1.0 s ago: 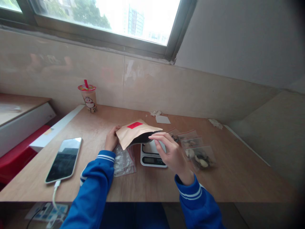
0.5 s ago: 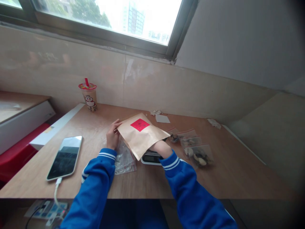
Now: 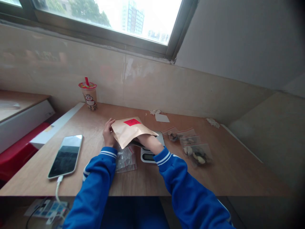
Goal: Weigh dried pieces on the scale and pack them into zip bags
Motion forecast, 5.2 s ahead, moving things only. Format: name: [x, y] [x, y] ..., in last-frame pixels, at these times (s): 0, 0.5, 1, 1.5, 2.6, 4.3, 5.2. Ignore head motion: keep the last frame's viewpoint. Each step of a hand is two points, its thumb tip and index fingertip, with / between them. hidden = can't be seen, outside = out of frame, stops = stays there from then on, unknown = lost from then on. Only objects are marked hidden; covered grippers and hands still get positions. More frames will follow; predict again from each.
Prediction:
brown paper pouch with red label: [131, 130] [131, 125] [133, 121] [132, 118] [133, 121] [140, 129] [137, 131]
bunch of dried brown pieces: hidden hidden [164, 120] [154, 140] [153, 137] hidden hidden
right hand: [131, 134]/[127, 128] [142, 131]/[137, 132] [166, 122]/[165, 119] [158, 137]/[153, 133] [139, 143]/[133, 138] [161, 139]/[152, 143] unknown

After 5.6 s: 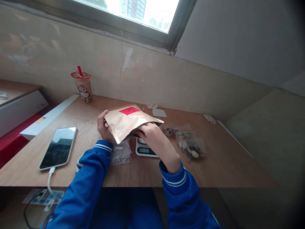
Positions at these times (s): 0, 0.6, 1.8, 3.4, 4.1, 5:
brown paper pouch with red label: [130, 121] [112, 101] [120, 103] hidden hidden [110, 102]
left hand: [112, 119]/[107, 111] [104, 118]/[99, 117] [109, 118]/[104, 115] unknown

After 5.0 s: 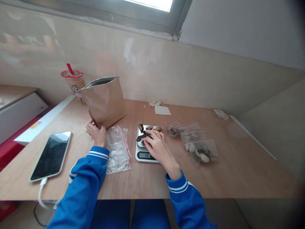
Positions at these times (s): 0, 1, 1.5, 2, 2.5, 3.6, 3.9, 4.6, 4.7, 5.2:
bunch of dried brown pieces: [147, 134] [153, 141] stops
clear zip bag with red seal: [118, 148] [118, 148] [118, 148] [118, 148] [113, 147] [105, 151] [109, 147] [126, 143] [134, 142] [125, 146]
thin curved dried piece: hidden hidden [167, 141] [168, 142] [173, 143] stops
left hand: [102, 125]/[95, 120] [115, 147]/[116, 144] [116, 148]/[116, 144] [123, 148]/[118, 138] [116, 146]/[113, 140] [89, 146]/[95, 139] [85, 137]/[92, 137] [104, 143]/[104, 137] [101, 143]/[99, 137] [115, 136]/[115, 140]
right hand: [146, 141]/[141, 140] [154, 123]/[149, 120] [169, 143]/[166, 141] [169, 145]/[165, 140] [171, 143]/[168, 139] [118, 144]/[124, 152] [131, 145]/[133, 148] [141, 130]/[137, 133] [143, 129]/[139, 132] [138, 131]/[134, 133]

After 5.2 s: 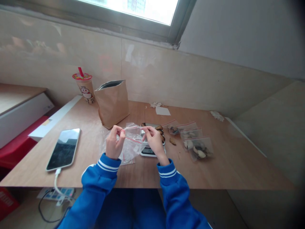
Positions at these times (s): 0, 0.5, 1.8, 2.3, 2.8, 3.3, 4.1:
bunch of dried brown pieces: [159, 132] [152, 134] [139, 123] [139, 125] [146, 129] [146, 130] [133, 128]
clear zip bag with red seal: [132, 140] [133, 136] [131, 142] [131, 138] [131, 135] stops
right hand: [144, 128]/[139, 129] [156, 134]/[156, 126] [128, 121]/[129, 125] [128, 125]/[129, 128] [143, 130]/[149, 125] [145, 131]/[147, 130] [134, 119]/[136, 121]

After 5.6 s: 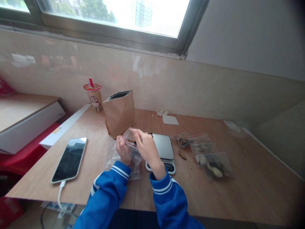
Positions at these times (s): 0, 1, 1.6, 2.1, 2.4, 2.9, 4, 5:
bunch of dried brown pieces: [132, 141] [133, 140] [140, 148] [143, 156] [141, 160] [142, 164] [143, 166] [136, 168]
clear zip bag with red seal: [132, 144] [132, 142] [141, 145] [143, 154] [141, 158] [143, 162] [143, 163] [135, 166]
left hand: [121, 137]/[126, 141] [118, 136]/[123, 140] [129, 139]/[128, 134] [132, 143]/[131, 144] [129, 143]/[130, 146] [127, 143]/[130, 149] [129, 149]/[129, 147] [128, 153]/[126, 152]
right hand: [137, 130]/[132, 131] [143, 135]/[143, 129] [151, 144]/[144, 140] [162, 146]/[151, 148] [159, 149]/[150, 152] [160, 153]/[154, 154] [163, 156]/[154, 155] [129, 150]/[126, 152]

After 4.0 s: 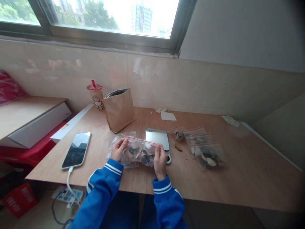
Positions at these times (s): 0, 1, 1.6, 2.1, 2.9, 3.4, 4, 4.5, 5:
bunch of dried brown pieces: [140, 155] [133, 156] [129, 157] [128, 155] [132, 157] [137, 158] stops
clear zip bag with red seal: [140, 153] [132, 154] [130, 156] [129, 154] [132, 155] [137, 155] stops
left hand: [127, 140]/[128, 139] [126, 143]/[125, 143] [126, 143]/[126, 143] [124, 144]/[125, 143] [120, 142]/[121, 144] [122, 141]/[122, 145] [124, 143]/[124, 146] [127, 143]/[126, 144] [127, 143]/[125, 145]
right hand: [158, 146]/[151, 146] [127, 140]/[124, 142] [124, 142]/[126, 141] [127, 140]/[127, 142] [143, 147]/[146, 144] [156, 146]/[149, 150] [158, 150]/[154, 150] [153, 152]/[152, 151] [153, 152]/[152, 152]

